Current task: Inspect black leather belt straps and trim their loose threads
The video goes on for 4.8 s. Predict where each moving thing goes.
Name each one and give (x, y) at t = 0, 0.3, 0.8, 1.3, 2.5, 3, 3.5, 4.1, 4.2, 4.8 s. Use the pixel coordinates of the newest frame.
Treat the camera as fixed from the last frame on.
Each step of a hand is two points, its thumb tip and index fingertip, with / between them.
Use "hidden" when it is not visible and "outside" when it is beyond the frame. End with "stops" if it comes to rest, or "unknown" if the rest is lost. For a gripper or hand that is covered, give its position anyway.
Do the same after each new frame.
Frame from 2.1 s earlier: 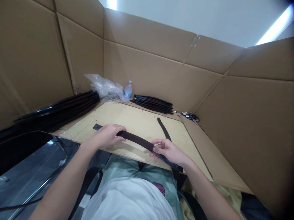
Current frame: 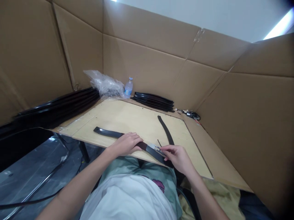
small metal thread snips: (159, 150) (156, 154) (157, 155) (158, 148) (153, 149) (155, 149) (153, 148) (152, 149) (154, 149) (152, 148)
right hand: (163, 150)/(160, 150) (161, 154)/(159, 151) (162, 157)/(160, 152) (166, 154)/(163, 150) (161, 154)/(157, 149) (162, 155)/(158, 150) (161, 153)/(156, 149) (160, 154)/(156, 150) (162, 154)/(157, 150) (159, 152)/(155, 149)

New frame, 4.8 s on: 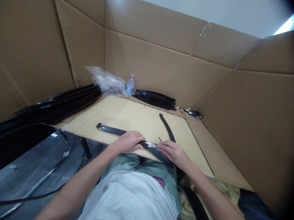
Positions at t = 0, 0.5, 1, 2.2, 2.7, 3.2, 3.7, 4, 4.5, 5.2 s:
black leather belt strap: (143, 144) (143, 144) (143, 144) (145, 143) (145, 142) (148, 137) (155, 142) stops
small metal thread snips: (154, 145) (157, 147) (171, 142) stops
left hand: (145, 148)/(146, 142) (145, 147)/(146, 142) (145, 148)/(145, 141) (144, 147)/(144, 141) (143, 146)/(144, 138) (134, 136)/(135, 129) (141, 143)/(139, 136) (142, 144)/(138, 138) stops
right hand: (161, 150)/(157, 147) (164, 151)/(160, 146) (176, 146)/(175, 146) (149, 149)/(147, 143) (150, 148)/(147, 140) (169, 151)/(167, 144) (176, 156)/(173, 147) (176, 156)/(171, 146) (177, 154)/(175, 144) (174, 155)/(172, 147)

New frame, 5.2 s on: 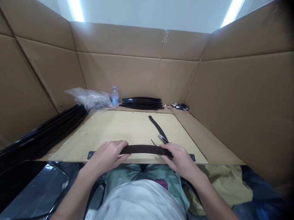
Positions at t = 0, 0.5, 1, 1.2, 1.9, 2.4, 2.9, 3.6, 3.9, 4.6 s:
black leather belt strap: (143, 149) (147, 152) (149, 157) (150, 158) (153, 168) (150, 166) (150, 162) (149, 160) stops
left hand: (129, 154)/(128, 149) (136, 155)/(138, 150) (143, 159)/(140, 159) (147, 160)/(144, 160) (150, 170)/(145, 167) (145, 169)/(147, 164) (141, 164)/(141, 159) (133, 161)/(133, 155) (133, 162)/(133, 155) (129, 159)/(132, 157)
right hand: (164, 155)/(159, 147) (161, 158)/(156, 151) (158, 161)/(157, 159) (157, 162)/(156, 161) (159, 175)/(152, 167) (157, 171)/(152, 162) (159, 166)/(155, 159) (165, 163)/(160, 156) (164, 163)/(159, 157) (164, 163)/(161, 158)

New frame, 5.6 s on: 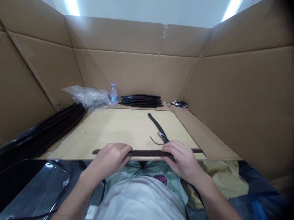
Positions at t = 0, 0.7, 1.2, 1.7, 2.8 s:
left hand: (129, 154)/(129, 155) (133, 157)/(132, 157) (133, 156)/(133, 155) (132, 155)/(133, 153) (136, 157)/(140, 153)
right hand: (164, 155)/(161, 153) (159, 158)/(156, 155) (162, 156)/(159, 154) (165, 154)/(162, 150) (164, 155)/(160, 150)

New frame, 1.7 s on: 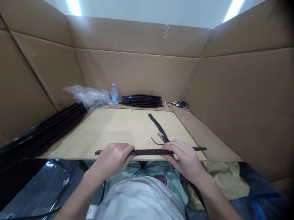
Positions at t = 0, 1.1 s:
left hand: (132, 155)/(133, 153) (136, 157)/(141, 153)

